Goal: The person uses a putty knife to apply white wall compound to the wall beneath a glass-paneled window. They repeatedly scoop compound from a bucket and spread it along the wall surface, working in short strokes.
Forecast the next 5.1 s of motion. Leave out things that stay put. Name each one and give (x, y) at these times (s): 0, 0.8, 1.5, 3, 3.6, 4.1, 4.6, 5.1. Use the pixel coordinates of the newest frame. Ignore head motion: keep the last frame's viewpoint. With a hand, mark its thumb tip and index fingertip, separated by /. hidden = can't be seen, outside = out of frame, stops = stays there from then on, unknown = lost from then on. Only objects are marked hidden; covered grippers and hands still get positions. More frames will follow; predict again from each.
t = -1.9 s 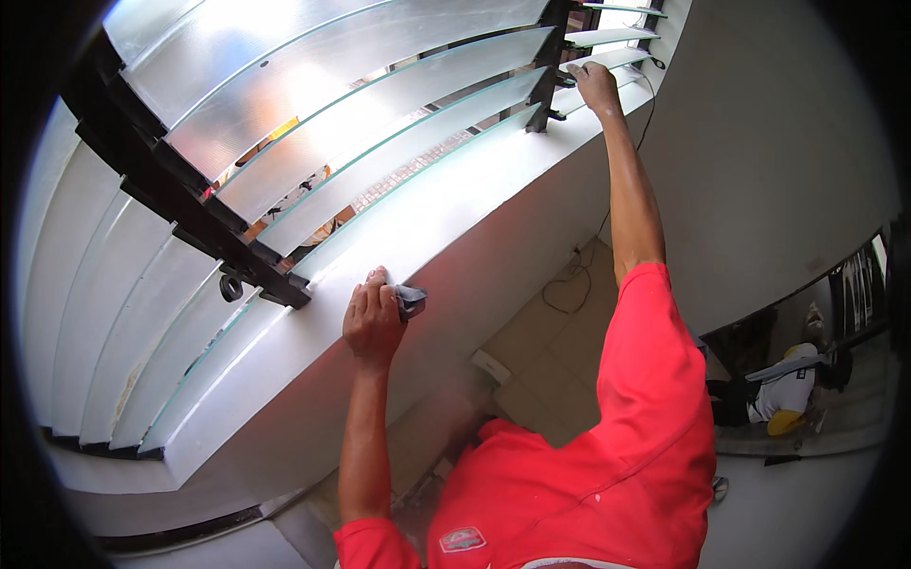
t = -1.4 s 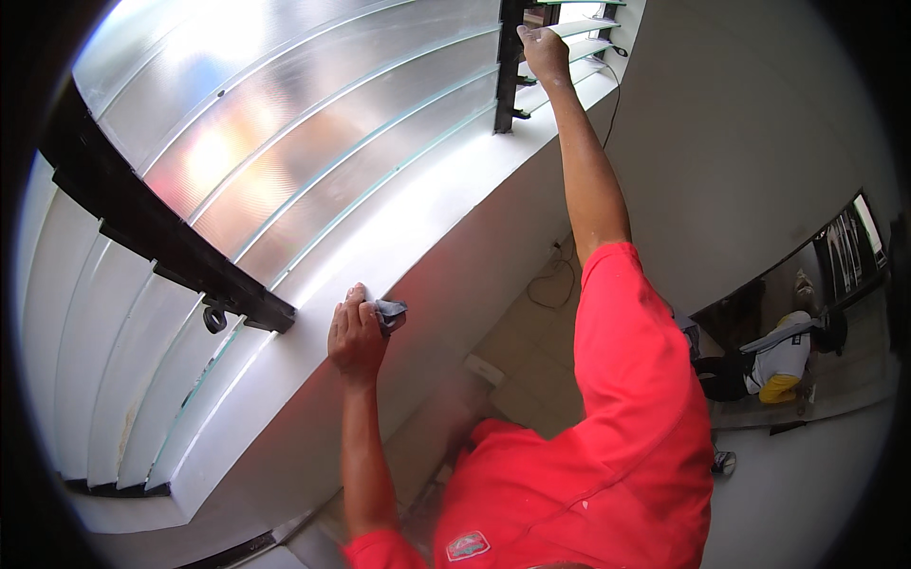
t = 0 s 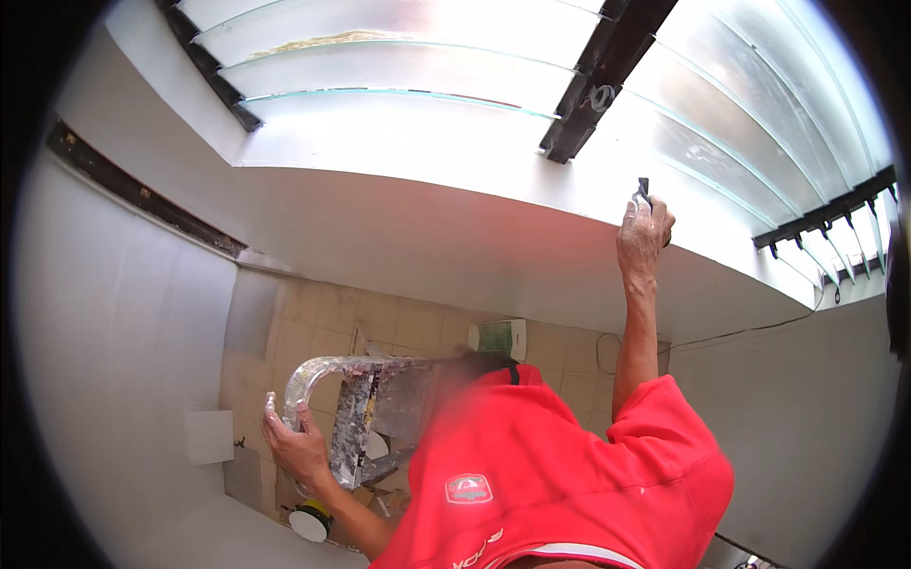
folded dark sandpaper: (643, 191) (529, 362) (568, 409) hidden (515, 290) (497, 328) (546, 375) (505, 444)
left hand: (296, 403)/(267, 399) (277, 433)/(265, 447) (300, 417)/(281, 429) (315, 392)/(284, 406) (287, 361)/(291, 399) (307, 355)/(301, 371) (461, 436)/(453, 435) (505, 493)/(516, 490)
right hand: (627, 207)/(635, 203) (527, 365)/(531, 368) (562, 406)/(566, 406) (476, 329)/(475, 313) (495, 284)/(510, 287) (474, 326)/(486, 328) (535, 363)/(543, 371) (497, 444)/(494, 441)

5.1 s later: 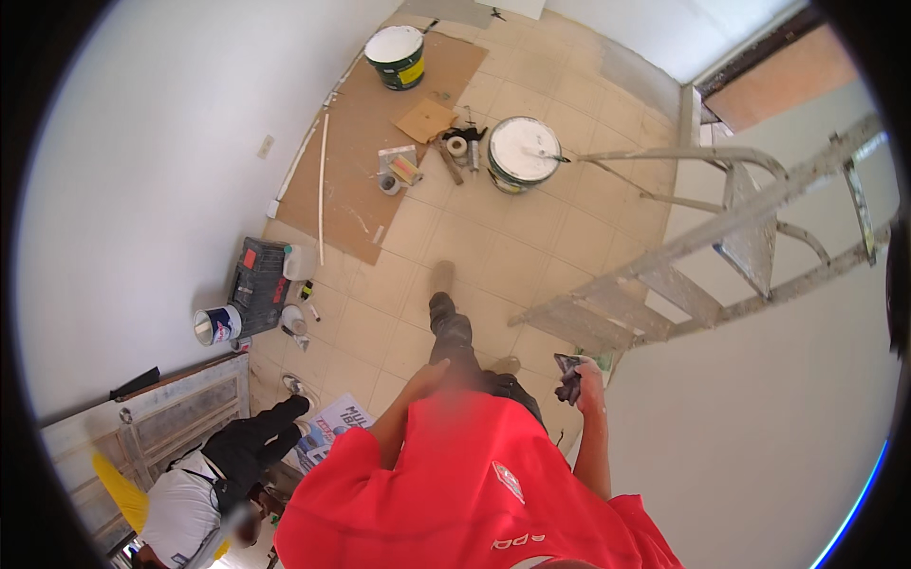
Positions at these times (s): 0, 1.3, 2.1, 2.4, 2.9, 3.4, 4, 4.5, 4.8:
round bucket lid with white compound: (524, 148) (524, 148) (519, 156) (519, 147) (541, 133) (599, 289) (790, 325) hidden hidden
green-handled paintbrush: (545, 155) (545, 155) (540, 169) (540, 164) (551, 168) (577, 339) (800, 380) hidden hidden
left hand: (445, 357)/(436, 371) (443, 167)/(443, 173) (475, 163)/(475, 169) (476, 146)/(476, 152) (488, 99)/(497, 112) (585, 204)/(586, 224) (795, 226)/(790, 242) unknown
right hand: (579, 368)/(572, 361) (569, 195)/(570, 198) (560, 174)/(557, 175) (561, 171)/(557, 173) (601, 216)/(581, 214) (574, 412)/(574, 351) (675, 458)/(675, 421) (835, 247)/(828, 242) (842, 161)/(826, 157)

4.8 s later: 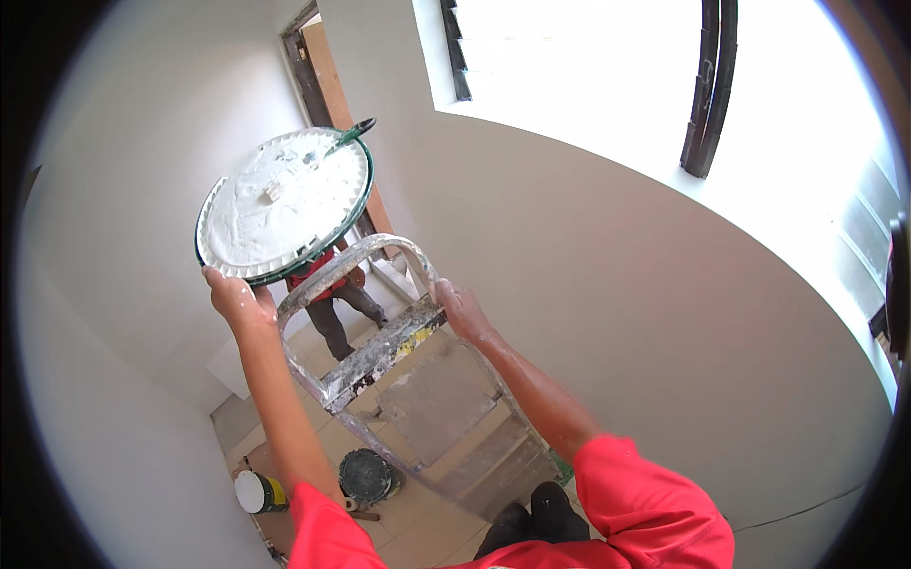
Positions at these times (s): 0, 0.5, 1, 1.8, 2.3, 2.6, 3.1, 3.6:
round bucket lid with white compound: (283, 205) (281, 237) (274, 271) (273, 265) (274, 263) (257, 265) (252, 257) (201, 289)
green-handled paintbrush: (319, 158) (307, 201) (297, 261) (295, 244) (303, 241) (276, 230) (270, 220) (222, 228)
left hand: (206, 268)/(223, 250) (204, 280)/(220, 273) (204, 311)/(220, 316) (210, 316)/(227, 328) (211, 317)/(230, 323) (200, 296)/(212, 299) (204, 284)/(217, 281) (157, 356)/(182, 342)
right hand: (437, 283)/(435, 293) (436, 295)/(427, 297) (427, 331)/(423, 322) (435, 296)/(437, 286) (465, 145)/(473, 133) (455, 145)/(458, 151) (597, 200)/(608, 183) (406, 264)/(413, 239)

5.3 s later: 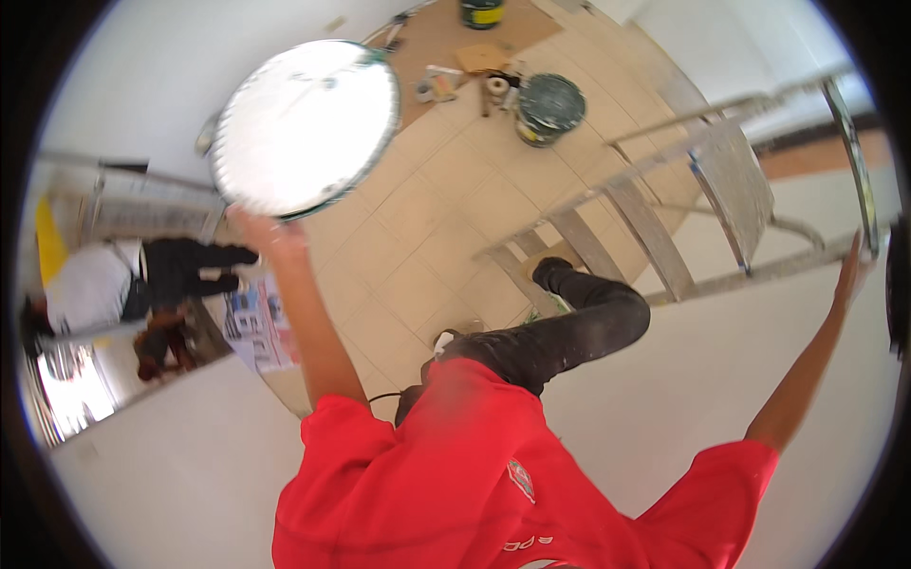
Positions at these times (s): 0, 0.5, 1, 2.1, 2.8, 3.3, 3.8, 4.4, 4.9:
round bucket lid with white compound: (305, 129) (420, 181) (288, 173) (290, 290) (280, 290) (214, 230) (322, 299) (431, 293) (545, 145)
green-handled paintbrush: (336, 74) (472, 165) (324, 146) (303, 271) (292, 267) (236, 203) (353, 284) (482, 296) (651, 186)
black-handled putty knife: (278, 196) (278, 196) (278, 196) (287, 191) (295, 172) (344, 124) (497, 404) (533, 461) (514, 512)
left hand: (238, 207)/(252, 185) (342, 223)/(370, 211) (246, 247)/(263, 228) (288, 290)/(285, 313) (287, 307)/(278, 325) (203, 283)/(194, 282) (266, 338)/(281, 310) (329, 308)/(355, 275) (385, 124)/(414, 91)
right hand: (859, 243)/(871, 252) (727, 314)/(736, 317) (513, 234)/(514, 238) (279, 181)/(281, 181) (303, 157)/(297, 155) (351, 137)/(354, 152) (488, 427)/(483, 425) (513, 469)/(515, 469) (478, 516)/(479, 525)

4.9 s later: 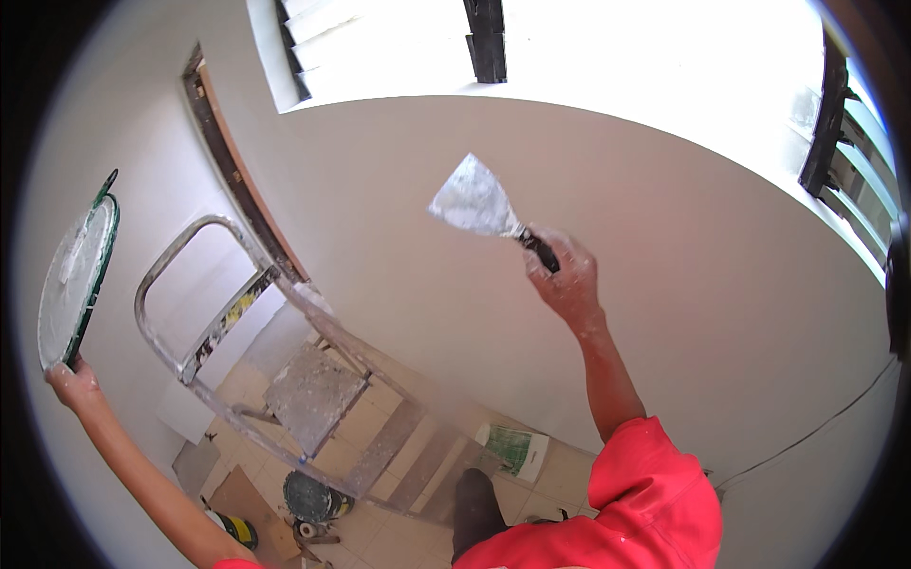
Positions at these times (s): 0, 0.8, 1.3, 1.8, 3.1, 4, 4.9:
round bucket lid with white compound: (78, 283) (112, 418) (129, 453) (126, 437) (139, 437) (152, 468) (156, 462)
green-handled paintbrush: (88, 225) (120, 342) (145, 377) (139, 361) (154, 364) (160, 408) (169, 401)
black-handled putty knife: (490, 212) (776, 281) (796, 300) (791, 304) (808, 311) (794, 396) (790, 380)
right hand: (535, 249)/(541, 227) (865, 371)/(866, 355) (877, 377)/(876, 371) (879, 387)/(878, 385) (876, 395)/(880, 376) (868, 369)/(879, 363) (860, 381)/(873, 381)

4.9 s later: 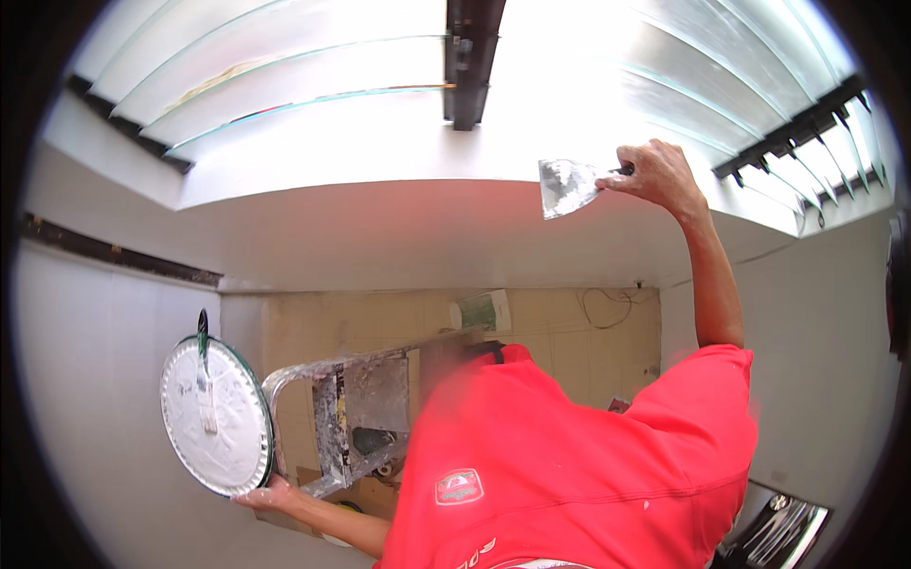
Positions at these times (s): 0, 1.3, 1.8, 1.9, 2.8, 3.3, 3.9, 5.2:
black-handled putty knife: (579, 184) (302, 236) (352, 203) (339, 204) (306, 198) (330, 196) (295, 200) (267, 190)
left hand: (227, 494)/(223, 471) (236, 496)/(239, 482) (237, 497)/(238, 485) (236, 497)/(237, 484) (238, 498)/(243, 487) stops
right hand: (599, 180)/(629, 178) (325, 223)/(340, 206) (380, 205)/(403, 194) (364, 205)/(389, 192) (322, 197)/(353, 189) (353, 198)/(382, 189) (314, 206)/(343, 194) (277, 186)/(307, 177)

